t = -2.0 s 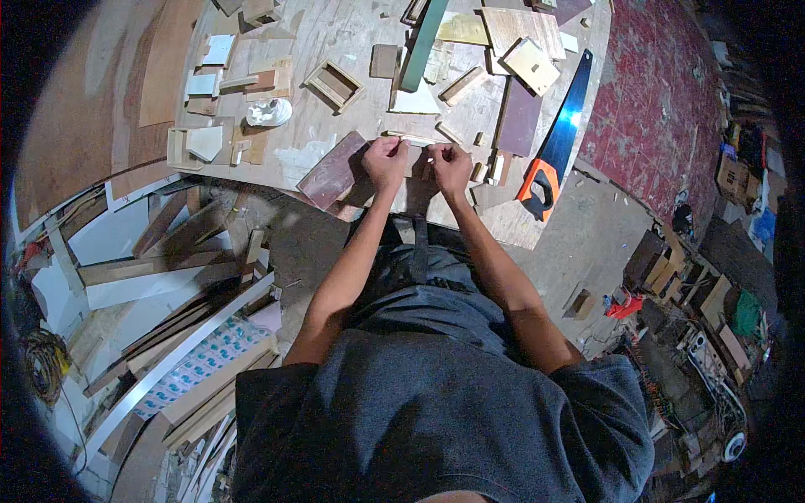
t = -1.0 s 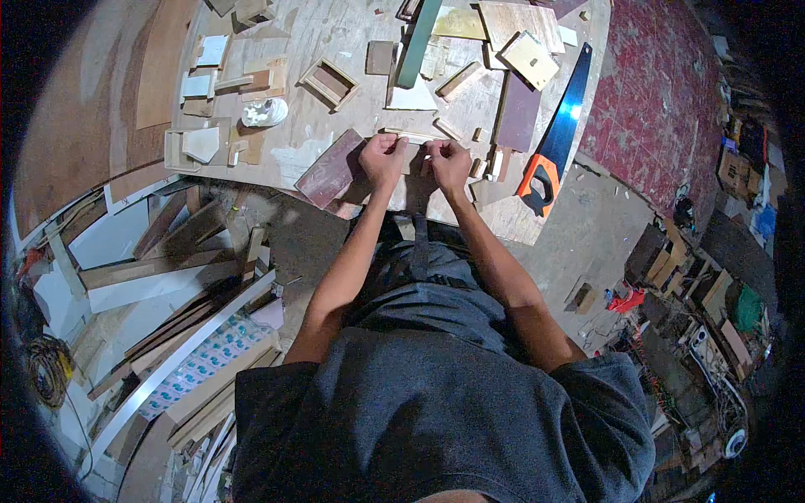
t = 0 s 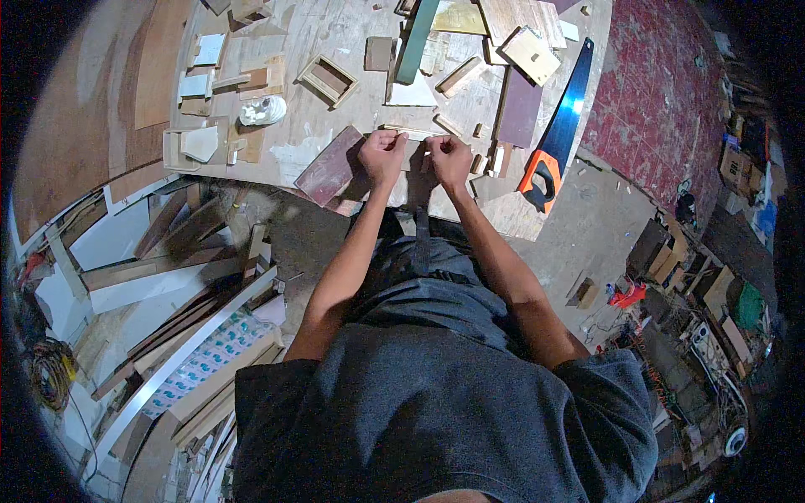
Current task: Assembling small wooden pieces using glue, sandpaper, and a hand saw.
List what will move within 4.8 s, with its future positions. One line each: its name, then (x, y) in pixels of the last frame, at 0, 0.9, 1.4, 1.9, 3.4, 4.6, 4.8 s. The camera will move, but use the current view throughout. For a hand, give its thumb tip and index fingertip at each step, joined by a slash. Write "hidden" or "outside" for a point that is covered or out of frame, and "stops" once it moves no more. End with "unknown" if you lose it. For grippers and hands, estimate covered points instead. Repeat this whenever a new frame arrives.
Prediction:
right hand: (431, 139)/(435, 143) (431, 140)/(440, 136) (425, 146)/(418, 127) stops

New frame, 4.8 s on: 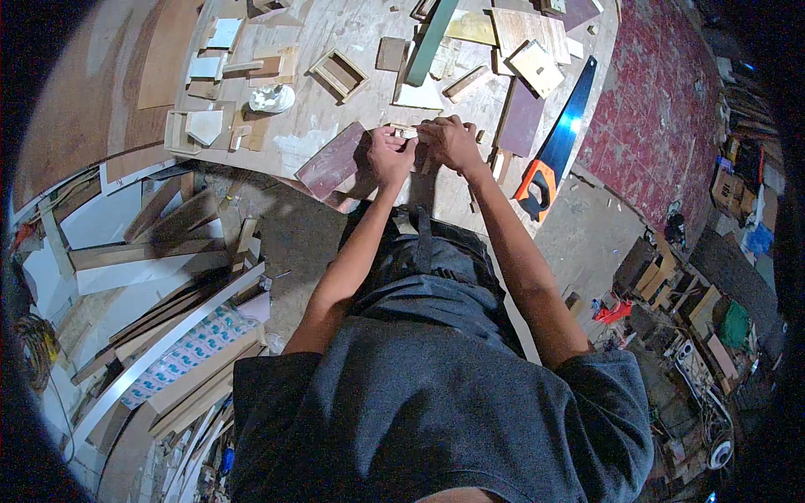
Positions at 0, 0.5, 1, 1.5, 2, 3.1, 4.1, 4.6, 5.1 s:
left hand: (416, 140)/(393, 129) (416, 140)/(393, 129) (413, 140)/(394, 129) (412, 141)/(394, 130) (409, 142)/(391, 127) (394, 176)/(379, 166) (374, 210)/(364, 200) (386, 190)/(375, 183) (369, 168)/(342, 146)
right hand: (425, 143)/(421, 129) (429, 142)/(421, 131) (429, 146)/(421, 131) (428, 146)/(418, 131) (428, 142)/(420, 129) (484, 202)/(489, 185) (489, 178)/(497, 170) (476, 194)/(486, 189) (491, 182)/(502, 180)

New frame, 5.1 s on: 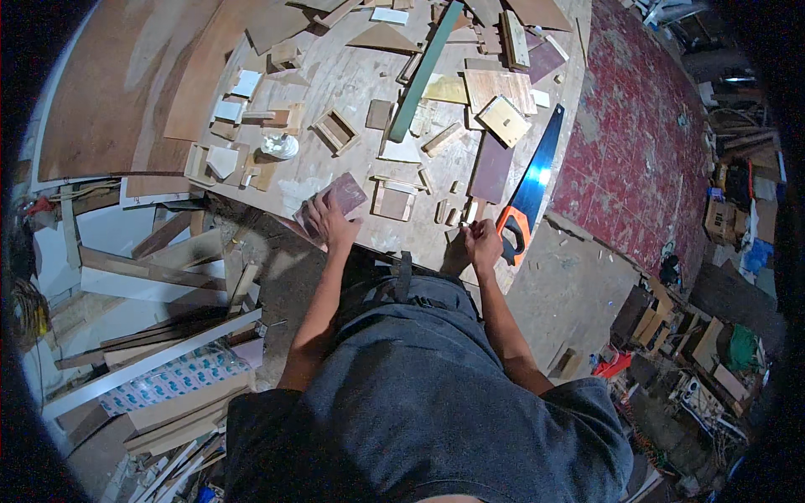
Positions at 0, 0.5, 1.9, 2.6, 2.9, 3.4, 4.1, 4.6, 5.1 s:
small rectangular wooden block: (473, 210) (472, 213) (450, 184) (326, 218) (275, 218) (229, 240) (225, 234) (224, 229) (224, 280)
glue-coated applicator stick: (280, 140) (280, 140) (280, 140) (280, 140) (280, 140) (292, 137) (295, 136) (287, 144) (287, 229)
left hand: (356, 215)/(333, 194) (339, 204)/(316, 180) (393, 221)/(360, 195) (329, 220)/(334, 214) (290, 224)/(292, 216) (242, 241)/(246, 226) (238, 236)/(242, 223) (236, 232)/(238, 215) (234, 277)/(255, 244)
right hand: (466, 229)/(477, 227) (468, 233)/(481, 203) (457, 193)/(449, 198) (344, 234)/(353, 227) (300, 228)/(308, 222) (286, 136)/(295, 115) (290, 130)/(303, 135) (294, 134)/(300, 143) (303, 239)/(297, 216)

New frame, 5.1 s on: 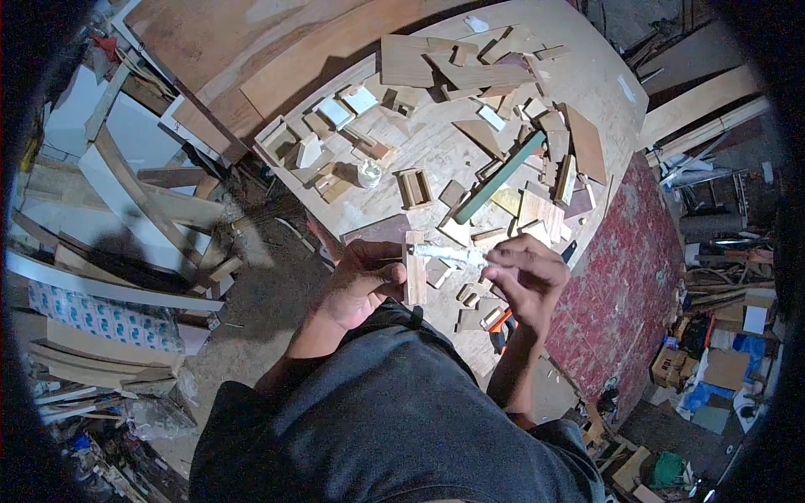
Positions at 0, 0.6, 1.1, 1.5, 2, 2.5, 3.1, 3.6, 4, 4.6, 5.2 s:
small rectangular wooden block: (415, 268) (422, 307) (409, 292) (432, 318) (467, 327) (475, 305) (474, 316) (477, 318) (485, 315) (480, 310) (480, 328)
glue-coated applicator stick: (454, 255) (465, 291) (447, 306) (468, 299) (497, 313) (513, 304) (512, 294) (508, 306) (510, 308) (499, 297) (498, 310)
left hand: (398, 269)/(414, 251) (407, 317)/(422, 289) (404, 302)/(405, 289) (426, 330)/(434, 309) (456, 329)/(471, 304) (462, 305)/(471, 283) (455, 311)/(471, 297) (467, 310)/(475, 301) (478, 314)/(484, 300) (465, 306)/(472, 297) (472, 325)/(479, 316)
right hand: (483, 270)/(492, 254) (496, 292)/(503, 274) (479, 303)/(482, 290) (505, 295)/(503, 292) (528, 313)/(525, 307) (543, 306)/(553, 296) (542, 309)/(552, 295) (537, 312)/(542, 298) (552, 306)/(546, 298) (536, 310)/(540, 300) (535, 313)/(535, 305)

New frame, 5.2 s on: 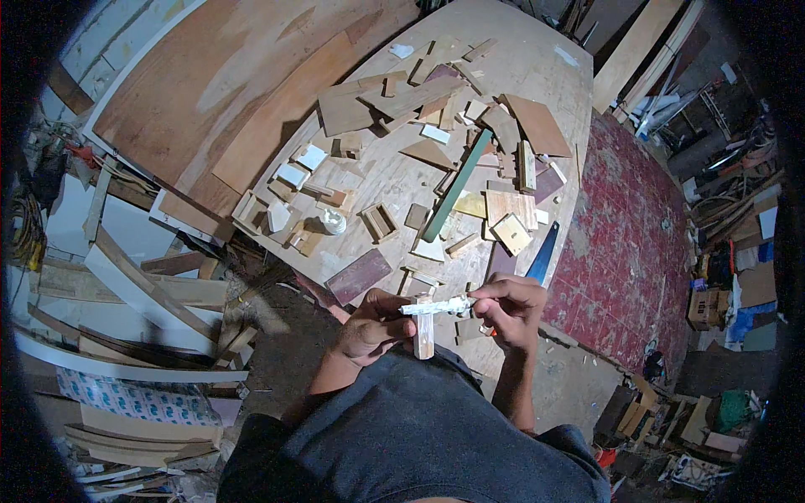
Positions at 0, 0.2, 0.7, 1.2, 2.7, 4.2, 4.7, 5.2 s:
small rectangular wooden block: (424, 327) (423, 324) (409, 310) (408, 312) (277, 305) (309, 274) (303, 274) (310, 281)
glue-coated applicator stick: (440, 307) (440, 328) (443, 290) (441, 292) (336, 215) (353, 249) (346, 269) (354, 274)
left hand: (413, 326)/(422, 317) (409, 322)/(419, 310) (387, 314)/(399, 301) (386, 316)/(400, 288) (269, 306)/(270, 299) (294, 273)/(306, 262) (286, 272)/(298, 260) (289, 278)/(304, 260)
right hand: (476, 299)/(475, 291) (470, 309)/(469, 300) (480, 291)/(485, 279) (476, 299)/(482, 287) (338, 218)/(345, 218) (389, 246)/(390, 240) (386, 269)/(388, 259) (387, 274)/(391, 261)

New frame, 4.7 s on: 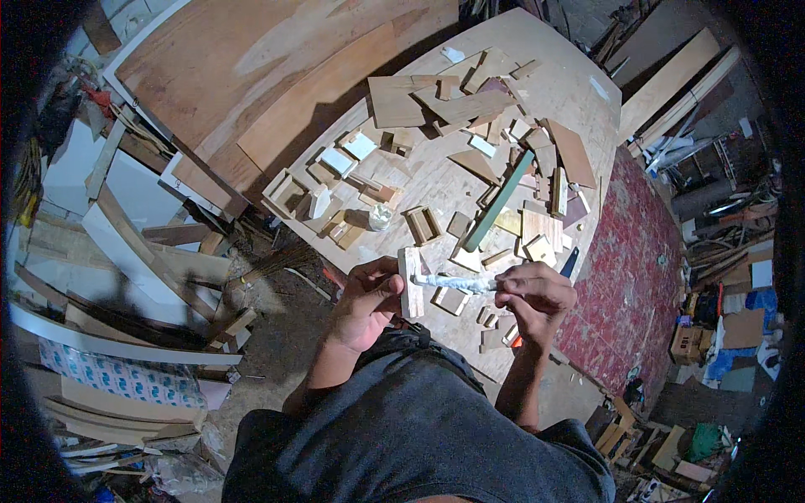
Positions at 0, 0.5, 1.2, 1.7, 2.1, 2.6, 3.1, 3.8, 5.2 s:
small rectangular wooden block: (411, 283) (423, 292) (441, 299) (440, 300) (447, 296) (448, 300) (446, 293) (444, 293) (456, 282)
glue-coated applicator stick: (459, 283) (462, 287) (480, 306) (479, 315) (498, 278) (487, 289) (471, 317) (465, 329) (473, 302)
left hand: (395, 279)/(404, 267) (401, 286)/(415, 268) (413, 298)/(426, 272) (417, 304)/(428, 276) (441, 306)/(431, 280) (453, 311)/(430, 288) (447, 314)/(422, 291) (445, 313)/(420, 290) (453, 297)/(438, 271)
right hand: (500, 288)/(507, 279) (497, 291)/(503, 280) (514, 300)/(516, 290) (515, 300)/(517, 290) (534, 288)/(534, 281) (513, 312)/(524, 310) (499, 339)/(513, 334) (501, 339)/(507, 332) (503, 325)/(514, 322)

